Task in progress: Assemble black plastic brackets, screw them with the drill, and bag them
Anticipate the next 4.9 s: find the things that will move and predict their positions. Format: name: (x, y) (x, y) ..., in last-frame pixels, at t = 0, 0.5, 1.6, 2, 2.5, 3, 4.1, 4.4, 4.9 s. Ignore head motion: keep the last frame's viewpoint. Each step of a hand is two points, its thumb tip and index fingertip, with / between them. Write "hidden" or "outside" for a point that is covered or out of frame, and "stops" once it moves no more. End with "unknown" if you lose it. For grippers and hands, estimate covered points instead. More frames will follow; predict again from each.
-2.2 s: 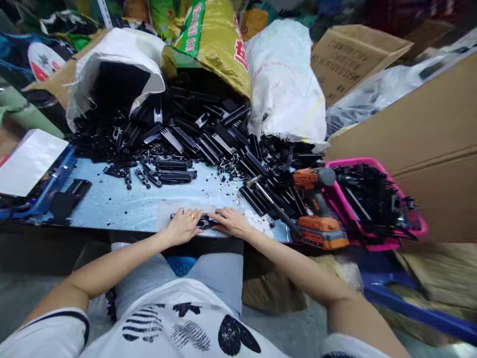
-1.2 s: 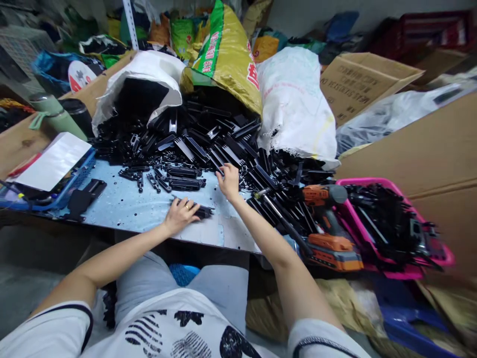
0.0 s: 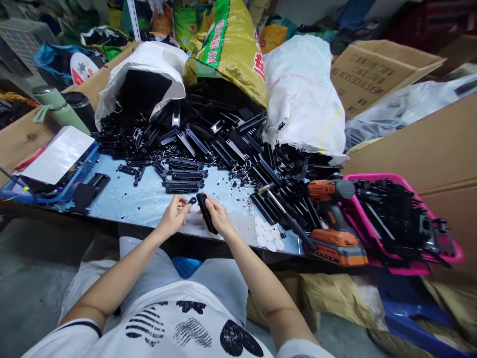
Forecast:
black plastic bracket channel: (207, 213) (213, 207) (216, 205) (219, 207) (219, 205) (217, 201) (200, 216) (197, 215) (192, 215)
short black plastic link: (189, 203) (198, 208) (200, 209) (202, 207) (204, 208) hidden hidden hidden hidden
long black plastic arm: hidden hidden hidden hidden hidden hidden hidden (255, 194) (221, 230)
left hand: (188, 204)/(189, 200) (198, 211)/(203, 200) (206, 210)/(209, 205) (208, 206)/(210, 200) (208, 210)/(211, 201) (207, 205)/(213, 193) (199, 215)/(204, 210) (200, 217)/(203, 210) (206, 218)/(209, 211)
right hand: (206, 202)/(200, 193) (210, 212)/(207, 194) (214, 207)/(207, 193) (214, 204)/(210, 190) (213, 212)/(210, 193) (214, 208)/(218, 187) (293, 143)/(290, 154) (253, 183)/(259, 177) (229, 228)/(228, 224)

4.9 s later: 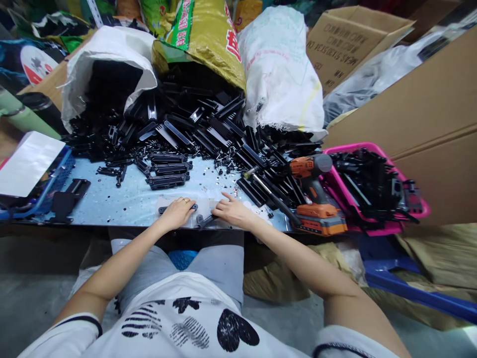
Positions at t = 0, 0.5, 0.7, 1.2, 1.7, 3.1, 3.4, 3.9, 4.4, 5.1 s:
black plastic bracket channel: (179, 209) (178, 211) (178, 212) (192, 209) (191, 210) (189, 209) (185, 221) (196, 271) (169, 195) (164, 191)
long black plastic arm: (209, 219) (208, 219) (207, 218) (215, 215) (222, 214) (216, 214) (209, 225) hidden hidden hidden
black plastic bracket channel: hidden hidden hidden hidden hidden hidden hidden hidden (243, 189) (202, 193)
left hand: (194, 210)/(196, 203) (198, 227)/(195, 206) (197, 225)/(194, 208) (216, 195)/(214, 187) (190, 177)/(193, 178) (199, 207)/(191, 206) (193, 217)/(182, 216) (186, 282)/(198, 245) (156, 179)/(160, 174) (176, 194)/(181, 184)
right hand: (217, 216)/(216, 213) (210, 222)/(213, 215) (211, 222)/(214, 216) (218, 216)/(222, 211) (231, 174)/(227, 174) (212, 219)/(225, 215) (212, 228)/(222, 224) unknown

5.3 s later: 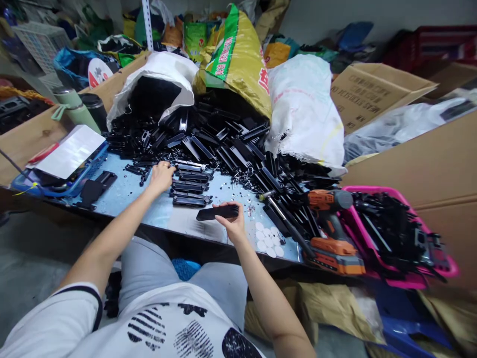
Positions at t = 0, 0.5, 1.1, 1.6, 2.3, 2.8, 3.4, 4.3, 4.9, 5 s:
black plastic bracket channel: (218, 212) (209, 221) (218, 220) (225, 223) (214, 213) (208, 221) (205, 223) (199, 222) (193, 225) (193, 225)
short black plastic link: hidden (168, 180) (197, 206) (186, 204) (207, 212) hidden hidden hidden hidden hidden
long black plastic arm: hidden hidden hidden hidden hidden hidden hidden (227, 231) (219, 237) (218, 238)
left hand: (173, 177)/(179, 174) (169, 183)/(170, 178) (198, 211)/(202, 202) (190, 208)/(192, 201) (210, 215)/(213, 202) (202, 226)/(213, 215) (205, 222)/(212, 217) (212, 228)/(217, 221) (214, 243)/(212, 221) (214, 244)/(213, 222)
right hand: (216, 218)/(227, 206) (210, 227)/(210, 215) (219, 226)/(212, 213) (220, 213)/(222, 203) (214, 217)/(214, 200) (274, 172)/(277, 168) (288, 175)/(290, 174) (230, 237)/(232, 232) (221, 240)/(225, 237) (220, 241)/(224, 238)

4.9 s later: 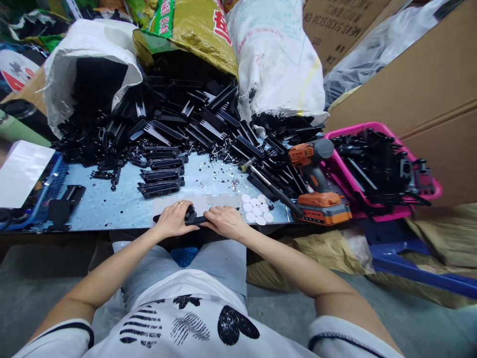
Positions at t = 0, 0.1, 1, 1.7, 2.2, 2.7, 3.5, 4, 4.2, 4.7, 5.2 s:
black plastic bracket channel: (175, 216) (175, 216) (174, 213) (179, 212) (191, 208) (191, 208) (191, 209) (189, 209) (188, 209) (180, 212) (178, 212)
long black plastic arm: (205, 220) (205, 221) (202, 218) (208, 216) (218, 218) stops
left hand: (198, 228)/(193, 207) (198, 230)/(193, 208) (194, 223)/(192, 207) (201, 221)/(199, 205) (210, 163)/(211, 161) (206, 165)/(210, 166) (187, 208)/(189, 200) (179, 215)/(173, 224) (178, 217)/(173, 225) (179, 219)/(173, 225) (182, 223)/(178, 227)
right hand: (203, 224)/(208, 219) (202, 226)/(208, 221) (202, 219)/(207, 217) (206, 218)/(212, 214) (229, 171)/(228, 168) (222, 177)/(221, 175) (214, 199)/(213, 191) (223, 193)/(226, 187) (223, 191)/(221, 186) (166, 202)/(170, 202) (171, 215)/(164, 206)

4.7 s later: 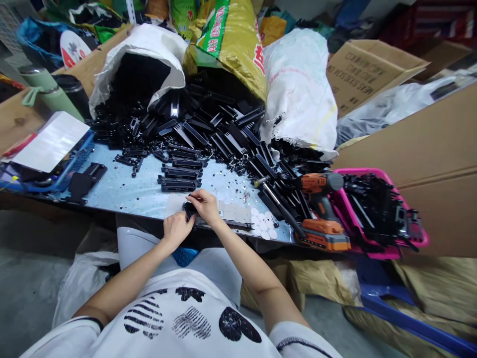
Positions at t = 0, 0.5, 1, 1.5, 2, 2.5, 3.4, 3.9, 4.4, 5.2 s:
orange cordless drill: (324, 210) (324, 210) (324, 210) (324, 210) (324, 210) (324, 210) (324, 212) (327, 193) (202, 135) (189, 143)
black plastic bracket channel: (194, 210) (191, 210) (199, 210) (200, 235) (210, 270) (172, 208) (168, 211) stops
long black plastic arm: (231, 225) (231, 225) (231, 225) (225, 236) hidden hidden hidden hidden hidden hidden
left hand: (194, 216)/(186, 221) (196, 220)/(189, 224) (201, 218)/(200, 215) (207, 227)/(196, 228) (190, 283)/(207, 242) (193, 214)/(188, 191) (204, 173)/(192, 162) (205, 180)/(196, 166) (207, 183)/(196, 166) (206, 185)/(194, 168)
right hand: (188, 197)/(190, 198) (189, 210)/(184, 201) (204, 216)/(203, 202) (227, 241)/(234, 237) (186, 223)/(186, 204) (178, 158)/(182, 149) (308, 194)/(313, 197) (295, 179)/(298, 174) (182, 144)/(188, 142) (175, 156)/(177, 154)

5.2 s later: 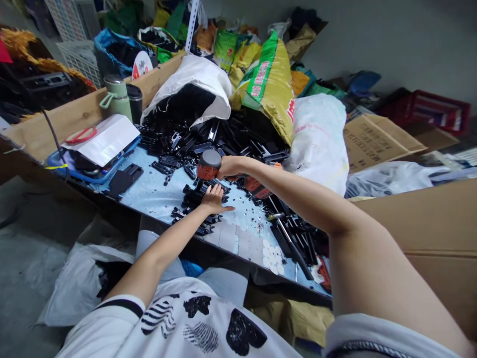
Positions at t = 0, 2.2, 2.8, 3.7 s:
orange cordless drill: (231, 172) (269, 185) (267, 192) (260, 215)
left hand: (235, 211)/(222, 191) (205, 232)/(205, 209) unknown
right hand: (220, 182)/(221, 179) (247, 187)/(249, 185) (247, 199)/(245, 194) (241, 221)/(234, 215)

